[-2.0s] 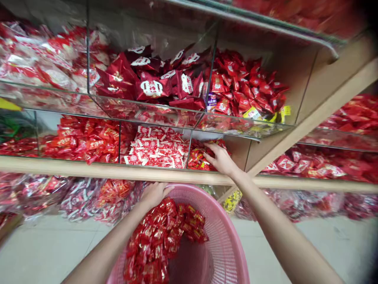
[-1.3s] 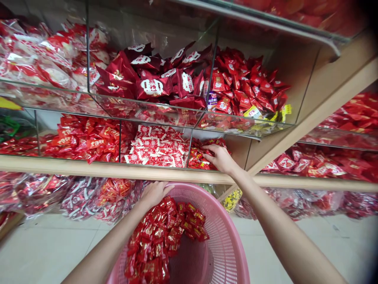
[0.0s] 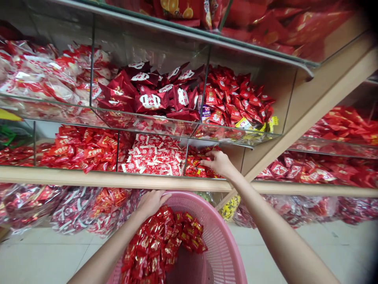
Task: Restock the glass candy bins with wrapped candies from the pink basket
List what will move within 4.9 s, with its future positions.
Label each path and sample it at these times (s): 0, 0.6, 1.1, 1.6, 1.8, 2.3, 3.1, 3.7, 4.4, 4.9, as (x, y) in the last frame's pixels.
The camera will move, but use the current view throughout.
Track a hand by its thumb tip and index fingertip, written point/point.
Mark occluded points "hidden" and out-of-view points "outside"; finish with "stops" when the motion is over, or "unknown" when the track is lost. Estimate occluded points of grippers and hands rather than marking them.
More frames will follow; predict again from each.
pink plastic basket: (179, 245) (178, 249) (177, 249) (178, 245) (178, 243) (178, 241) (178, 241) (178, 239) stops
right hand: (202, 162)/(205, 157) (201, 166)/(203, 162) (201, 168)/(201, 160) (197, 160)/(197, 153) (196, 164)/(193, 157) (200, 164)/(202, 157) (201, 171)/(198, 161) (200, 173)/(194, 162) (195, 175)/(191, 163) (193, 176)/(191, 162)

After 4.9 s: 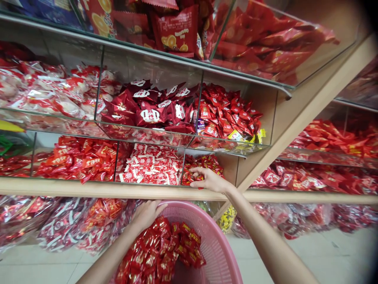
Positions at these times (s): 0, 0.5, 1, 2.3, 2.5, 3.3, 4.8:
pink plastic basket: (176, 250) (176, 249) (176, 248) (176, 255) (176, 257) (174, 257) (171, 260)
small bunch of red wrapped candies: (200, 183) (201, 185) (201, 183) (203, 181) (204, 191) (184, 224) hidden
right hand: (191, 185)/(188, 171) (190, 186)/(189, 172) (191, 186)/(192, 175) (193, 182)/(195, 173) (197, 195)/(198, 184) (187, 230)/(184, 220) (189, 232)/(186, 215)

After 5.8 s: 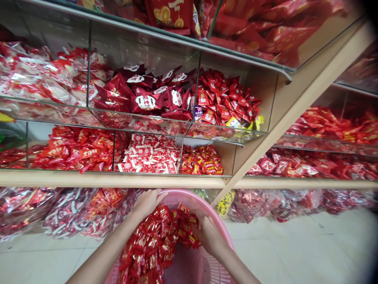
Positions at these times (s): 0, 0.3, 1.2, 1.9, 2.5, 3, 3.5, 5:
pink plastic basket: (172, 243) (172, 243) (175, 234) (176, 237) (174, 236) (172, 240) (170, 246) (173, 220)
left hand: (165, 193)/(161, 193) (165, 194)/(160, 195) (165, 194)/(162, 193) (165, 193)/(161, 192) (167, 194)/(161, 196) (166, 195)/(161, 197) (167, 198)/(162, 200) (192, 194)/(186, 196)
right hand: (193, 225)/(186, 213) (191, 229)/(183, 226) (195, 193)/(191, 189) (194, 184)/(184, 176) (177, 210)/(174, 212) (185, 217)/(182, 215) (184, 235)/(180, 228) (208, 165)/(207, 160)

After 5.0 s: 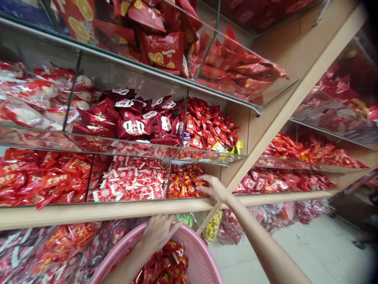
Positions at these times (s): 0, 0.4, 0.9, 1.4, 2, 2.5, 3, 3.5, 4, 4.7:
pink plastic basket: (159, 260) (161, 251) (160, 251) (160, 267) outside stops
handful of red and yellow wrapped candies: hidden hidden (201, 184) (201, 185) (196, 222) (170, 244) hidden hidden hidden hidden
left hand: (180, 222)/(174, 225) (179, 222)/(174, 220) (178, 222)/(174, 218) (178, 222)/(172, 218) (176, 220)/(174, 216) (178, 221)/(177, 221) (178, 222)/(178, 217) stops
right hand: (197, 187)/(196, 181) (202, 177)/(202, 174) (204, 191)/(196, 186) (203, 188)/(196, 185) (199, 227)/(193, 221) (179, 242)/(168, 228) (173, 256)/(167, 234) (166, 261)/(161, 245) (170, 254)/(163, 239) (163, 248)/(158, 235)

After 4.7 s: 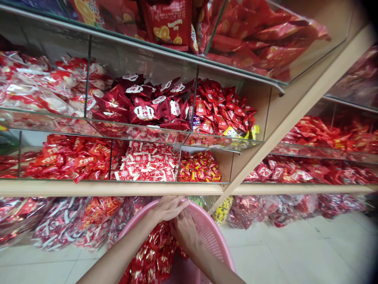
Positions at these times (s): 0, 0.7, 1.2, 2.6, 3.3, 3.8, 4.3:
pink plastic basket: (172, 248) (174, 240) (172, 234) (172, 233) (171, 232) (171, 230) (170, 229)
right hand: (175, 222)/(170, 211) (187, 237)/(188, 237) (190, 174)/(200, 169) (201, 170)/(208, 171) (202, 178)/(206, 173) (197, 177)/(199, 170) (202, 160)/(204, 154)

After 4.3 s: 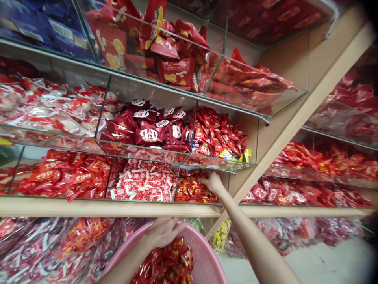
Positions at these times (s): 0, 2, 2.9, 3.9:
pink plastic basket: (164, 258) (164, 259) (167, 283) outside
few red wrapped candies: hidden hidden (207, 193) (174, 243)
left hand: (184, 223)/(181, 222) (182, 225)/(180, 223) (184, 224)/(184, 218) (156, 235)/(159, 217)

